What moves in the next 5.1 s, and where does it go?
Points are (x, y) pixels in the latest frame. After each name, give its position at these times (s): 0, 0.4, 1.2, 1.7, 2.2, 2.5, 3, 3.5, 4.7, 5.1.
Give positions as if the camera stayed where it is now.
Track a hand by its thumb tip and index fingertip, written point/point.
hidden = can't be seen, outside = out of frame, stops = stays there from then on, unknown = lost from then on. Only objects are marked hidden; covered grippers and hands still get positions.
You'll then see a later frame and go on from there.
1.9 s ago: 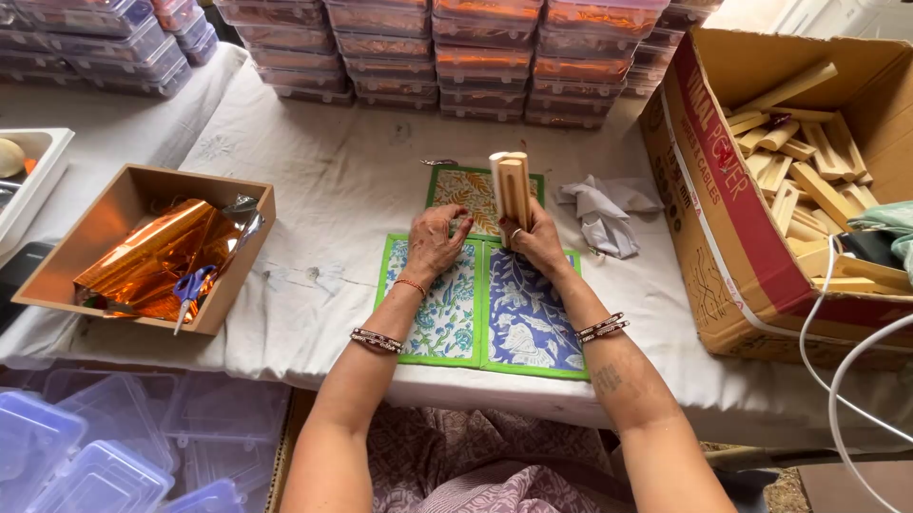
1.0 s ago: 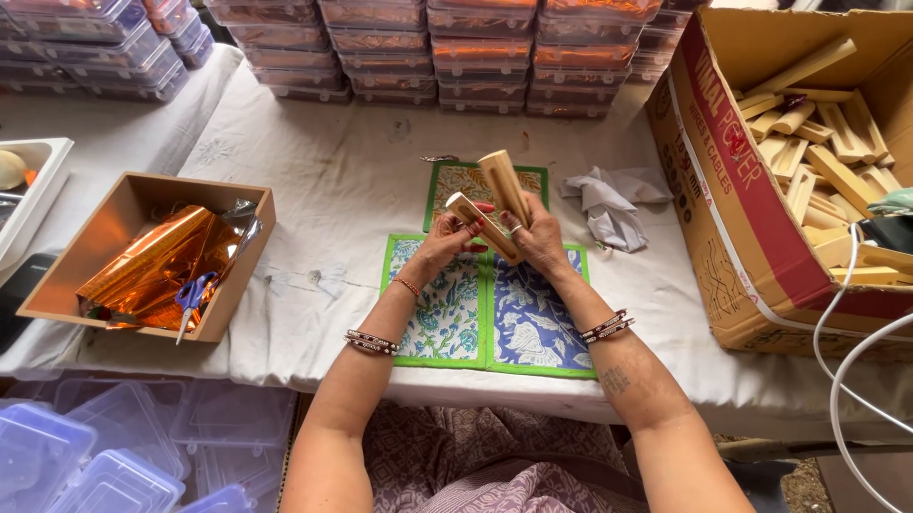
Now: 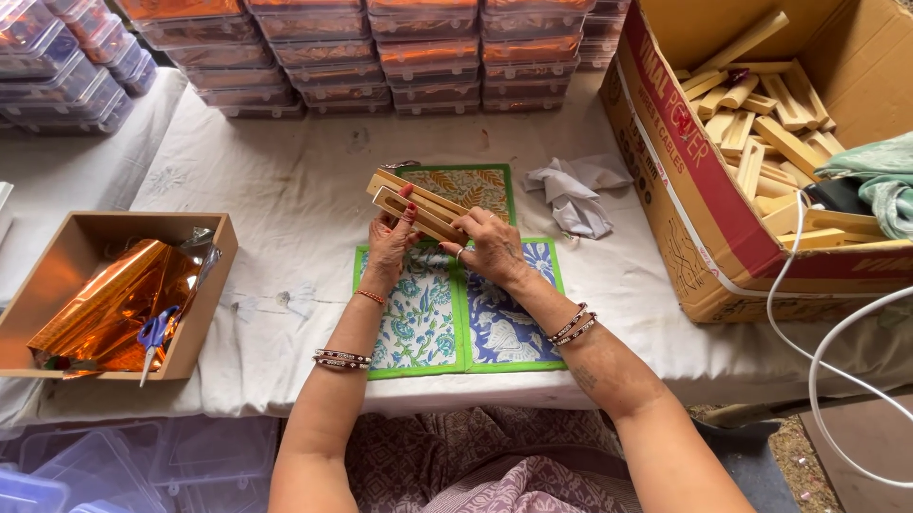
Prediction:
pale whitish slotted wooden piece: (421, 218) (447, 185) (621, 175) (762, 167) stops
tan half-round slotted wooden piece: (414, 205) (410, 209) (410, 219) (408, 219) (409, 232) (400, 225) (400, 225) (400, 225) (427, 205) (444, 215)
tan half-round slotted wooden piece: (424, 197) (422, 202) (414, 227) (407, 225) (403, 220) (405, 202) stops
crumpled white cloth: (575, 192) (575, 192) (575, 192) (575, 192) (575, 192) (575, 192) (575, 192) (575, 192) (569, 188) (459, 202)
left hand: (412, 207)/(411, 187) (386, 197)/(408, 188) (421, 217)/(413, 192) (421, 217)/(415, 195) (422, 222)/(413, 207) (463, 237)/(451, 230) (460, 243)/(461, 218) (455, 242)/(456, 233) (428, 204)/(427, 203) (409, 201)/(455, 205)
right hand: (444, 248)/(457, 227) (477, 210)/(478, 213) (779, 50)/(717, 66) (503, 174)/(491, 179) (503, 191)/(461, 189) (493, 205)/(453, 188) (438, 275)/(418, 227) (418, 301)/(396, 262) (549, 190)/(545, 177) (439, 238)/(439, 224)

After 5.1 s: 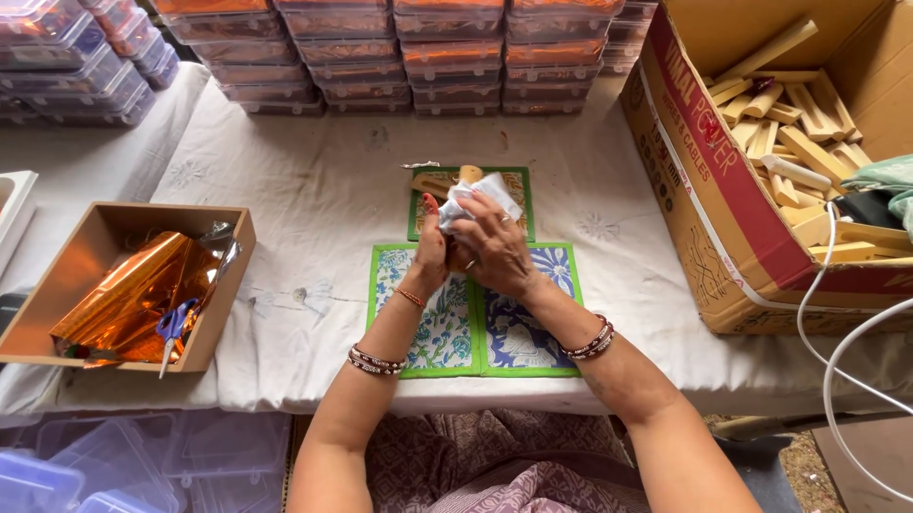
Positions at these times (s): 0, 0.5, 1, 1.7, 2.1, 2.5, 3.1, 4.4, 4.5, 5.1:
tan half-round slotted wooden piece: (464, 214) (495, 238) (465, 233) (395, 197) (381, 205) (391, 221) stops
tan half-round slotted wooden piece: (442, 190) (442, 190) (442, 190) (437, 201) (442, 203) (456, 216) (496, 202) (495, 187) (489, 187) (441, 211)
crumpled white cloth: (479, 201) (526, 205) (480, 180) (507, 196) (507, 209) (504, 201) (463, 207) (545, 195) (517, 202) (479, 236)
left hand: (427, 200)/(473, 205) (496, 235)/(506, 237) (449, 201)/(482, 209) (417, 202)/(394, 183) (409, 230)/(394, 180) (461, 231)/(448, 212) (471, 228)/(478, 228) (475, 217)/(485, 208) (478, 224)/(480, 204) (456, 204)/(436, 180)
right hand: (458, 237)/(459, 223) (550, 182)/(539, 185) (466, 221)/(462, 202) (482, 226)/(477, 201) (492, 208)/(495, 196) (517, 189)/(518, 181) (462, 226)/(463, 206) (570, 172)/(557, 170) (531, 179)/(526, 174) (470, 223)/(472, 201)

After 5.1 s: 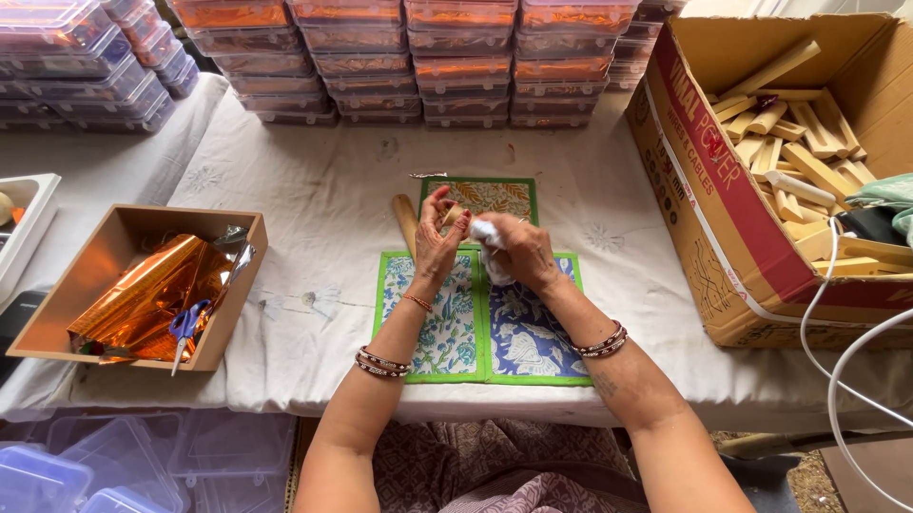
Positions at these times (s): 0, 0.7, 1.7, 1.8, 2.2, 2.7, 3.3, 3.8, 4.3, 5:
tan half-round slotted wooden piece: (409, 228) (409, 228) (416, 219) (426, 219) (431, 221) (454, 194) (505, 228) (500, 208) (486, 203) (481, 234)
tan half-round slotted wooden piece: (456, 218) (470, 210) (482, 213) stops
crumpled white cloth: (491, 245) (535, 218) (537, 220) (538, 220) (537, 219) (534, 212) (541, 208) (477, 231) (556, 207) (593, 220)
left hand: (468, 213)/(449, 189) (422, 199)/(435, 199) (425, 238)/(397, 195) (429, 235)/(406, 196) (430, 239)/(414, 225) (447, 205)/(441, 193) (479, 217)/(483, 198) (442, 210)/(491, 217) (495, 237)/(480, 204) (466, 248)/(470, 218)
right hand: (482, 232)/(484, 211) (524, 199)/(534, 192) (534, 195)/(547, 191) (533, 195)/(546, 191) (532, 196)/(547, 190) (535, 198)/(544, 188) (536, 191)/(547, 192) (468, 259)/(464, 228) (561, 185)/(577, 177) (514, 209)/(528, 185)

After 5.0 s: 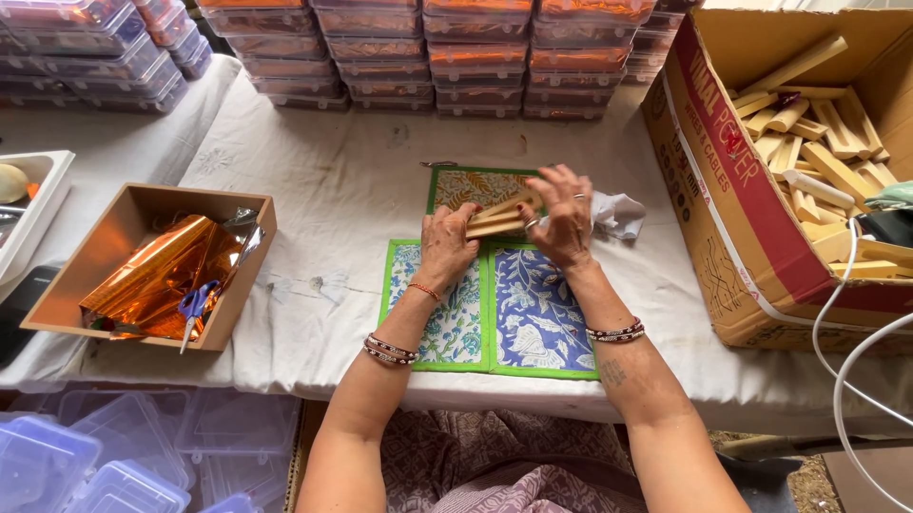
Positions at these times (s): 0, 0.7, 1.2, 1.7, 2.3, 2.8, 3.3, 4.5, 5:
tan half-round slotted wooden piece: (502, 207) (495, 215) (539, 181) (491, 220) (491, 227) (494, 221) (491, 218) (483, 225) (483, 232)
right hand: (524, 202)/(539, 178) (527, 231)/(510, 203) (552, 204)/(552, 195) (509, 225)/(505, 211) (500, 239)/(496, 213) (503, 239)/(493, 213) (501, 230)/(490, 204) (504, 227)/(495, 206) (501, 231)/(495, 211)

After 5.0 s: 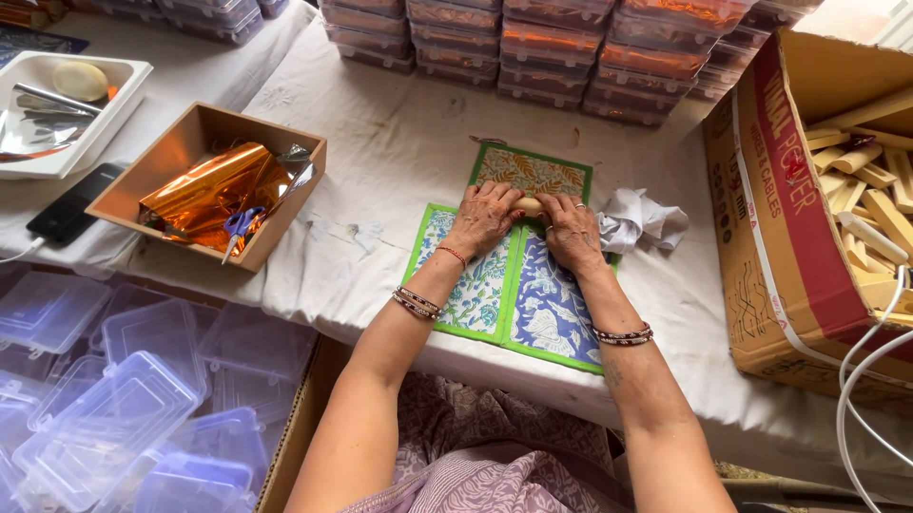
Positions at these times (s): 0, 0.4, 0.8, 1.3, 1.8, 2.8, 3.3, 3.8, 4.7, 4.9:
left hand: (521, 214)/(520, 190) (501, 209)/(495, 204) (297, 196)/(283, 179) (282, 194)/(274, 196) (274, 193)/(271, 195) (278, 191)/(268, 198) (276, 196)/(268, 198) (277, 193)/(262, 200) (277, 194)/(267, 198) (281, 195)/(271, 202)

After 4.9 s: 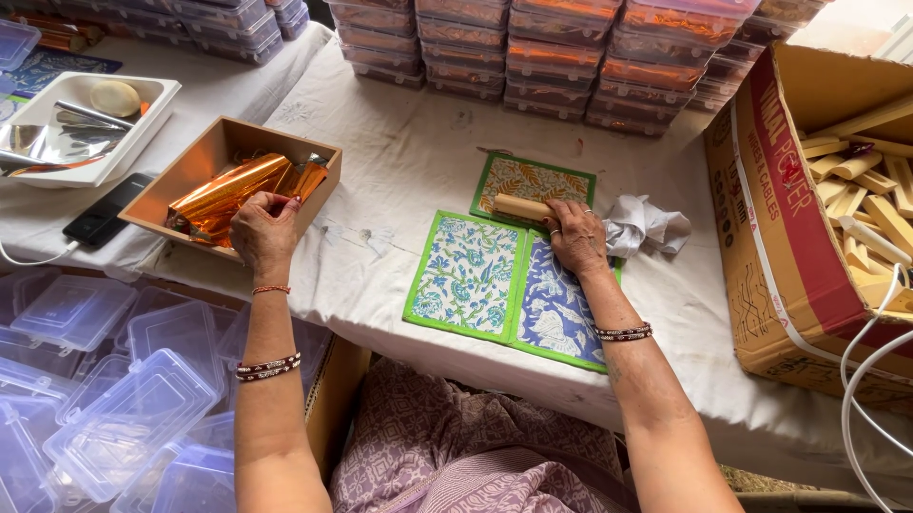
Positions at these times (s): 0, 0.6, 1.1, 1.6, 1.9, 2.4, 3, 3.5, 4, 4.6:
orange and silver foil sheet: (304, 178) (305, 176) (306, 175) (310, 172) (305, 168) (305, 172) (269, 175) (267, 175) (263, 171) (253, 162)
left hand: (297, 199)/(287, 205) (303, 193)/(291, 202) (313, 193)/(308, 190) (310, 196)/(304, 191) (314, 193)/(295, 196) (295, 186)/(288, 186) (224, 151)/(218, 157) (227, 156)/(220, 161) (237, 158)/(232, 162) (234, 148)/(229, 152)

